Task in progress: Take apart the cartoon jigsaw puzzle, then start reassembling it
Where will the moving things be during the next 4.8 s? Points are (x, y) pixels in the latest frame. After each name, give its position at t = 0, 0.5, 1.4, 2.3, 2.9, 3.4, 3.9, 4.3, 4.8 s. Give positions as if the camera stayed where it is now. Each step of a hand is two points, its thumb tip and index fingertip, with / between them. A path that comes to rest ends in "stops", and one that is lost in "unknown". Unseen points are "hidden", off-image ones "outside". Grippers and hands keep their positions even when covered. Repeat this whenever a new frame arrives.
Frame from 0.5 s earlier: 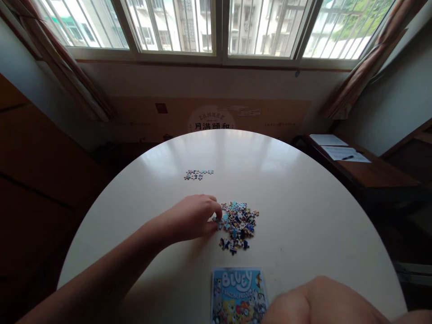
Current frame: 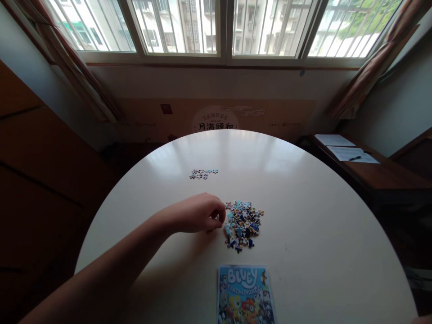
light blue puzzle piece: hidden hidden hidden (203, 186) (205, 184) (214, 177) stops
left hand: (216, 225)/(220, 229) (218, 225)/(227, 227) (224, 228)/(228, 233) (201, 194)/(200, 198) (204, 189)/(205, 190) (202, 185)/(212, 176) (219, 189)/(213, 180) stops

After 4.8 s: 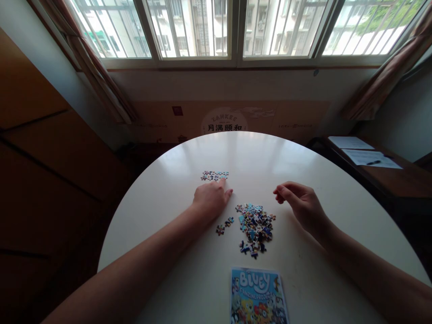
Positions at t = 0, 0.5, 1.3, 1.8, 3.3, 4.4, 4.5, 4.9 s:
blue and purple puzzle piece: hidden hidden hidden hidden (256, 209) (200, 185) stops
left hand: (231, 190)/(223, 180) (231, 190)/(224, 179) (235, 208)/(219, 215) (210, 229)/(203, 224) (254, 217)/(252, 212) (201, 185)/(196, 185) (202, 187)/(197, 186) (201, 185)/(199, 186)
right hand: (277, 188)/(274, 195) (273, 193)/(269, 198) (274, 210)/(264, 208) (274, 241)/(264, 233) (262, 220)/(260, 211) (270, 213)/(263, 212) stops

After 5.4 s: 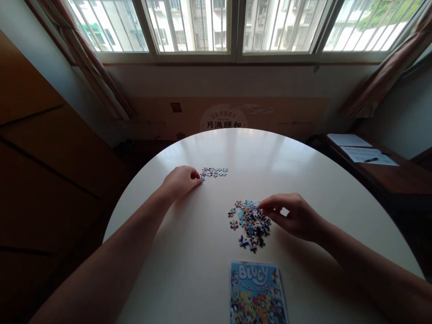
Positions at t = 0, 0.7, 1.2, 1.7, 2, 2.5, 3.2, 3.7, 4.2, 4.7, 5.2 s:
dark navy puzzle piece: hidden hidden (269, 213) (262, 211) (247, 206) (229, 200) (212, 195) (211, 183) (209, 181) stops
left hand: (201, 182)/(199, 182) (205, 175)/(198, 177) (223, 184)/(218, 186) (259, 220)/(261, 223) (260, 222)/(262, 222) (210, 181)/(209, 186) (223, 222)/(226, 199) (218, 207)/(222, 189) (216, 204)/(220, 186) stops
right hand: (266, 214)/(260, 213) (262, 237)/(256, 231) (269, 215)/(267, 214) (263, 213)/(254, 209) (261, 212)/(251, 210) (268, 200)/(261, 198) (266, 207)/(260, 207) (266, 207)/(260, 208) stops

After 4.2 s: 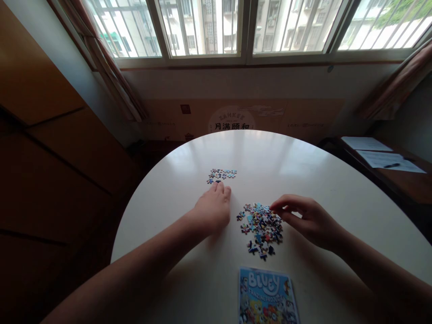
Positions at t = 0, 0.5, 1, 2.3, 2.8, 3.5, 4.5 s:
multicolored puzzle piece: hidden hidden hidden (268, 259) (267, 258) (277, 266) hidden
left hand: (225, 206)/(228, 187) (225, 205)/(228, 187) (225, 205)/(228, 187) (246, 226)/(233, 231) (245, 233)/(234, 237) (244, 225)/(233, 231) (247, 226)/(235, 231)
right hand: (277, 213)/(270, 212) (277, 214)/(269, 213) (276, 215)/(269, 214) (278, 258)/(272, 262) (276, 258)/(265, 252) (287, 260)/(283, 261) (290, 271)/(287, 269)

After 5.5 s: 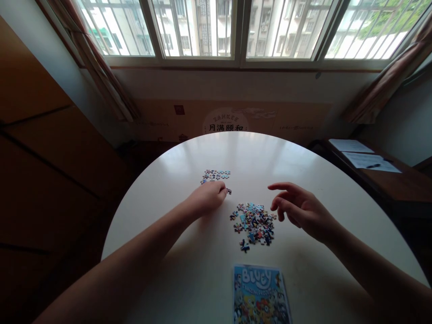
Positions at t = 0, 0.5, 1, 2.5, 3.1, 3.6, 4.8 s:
multicolored puzzle piece: (228, 191) (223, 190) (223, 190) hidden (222, 183) stops
left hand: (229, 191)/(224, 200) (212, 196)/(213, 186) (210, 200)/(216, 184) (220, 199)/(224, 185) (217, 199)/(223, 185) (216, 198)/(223, 183) (248, 233)/(257, 230)
right hand: (275, 204)/(268, 193) (271, 211)/(263, 209) (268, 216)/(261, 216) (266, 220)/(259, 219) (266, 220)/(258, 220) (266, 219)/(259, 218) (279, 235)/(272, 233)

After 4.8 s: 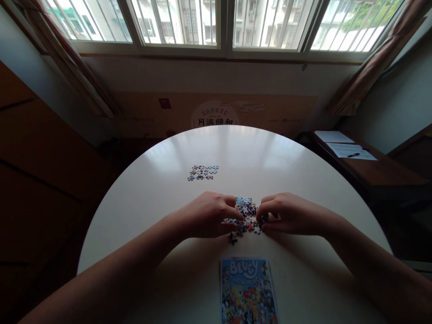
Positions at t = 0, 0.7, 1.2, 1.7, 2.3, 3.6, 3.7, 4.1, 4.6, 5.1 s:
left hand: (235, 227)/(244, 224) (234, 215)/(235, 221) (242, 229)/(240, 235) (234, 227)/(252, 230) (232, 217)/(242, 226) (227, 220)/(242, 234) (226, 216)/(238, 228) (223, 210)/(233, 217) (222, 212)/(230, 222) (232, 211)/(241, 216)
right hand: (266, 227)/(259, 226) (275, 222)/(272, 224) (264, 223)/(257, 223) (265, 220)/(259, 223) (267, 224)/(257, 225) (262, 228)/(253, 230) (262, 229)/(253, 231) (260, 232)/(253, 235) (258, 241)/(249, 240) (260, 235)/(262, 233)

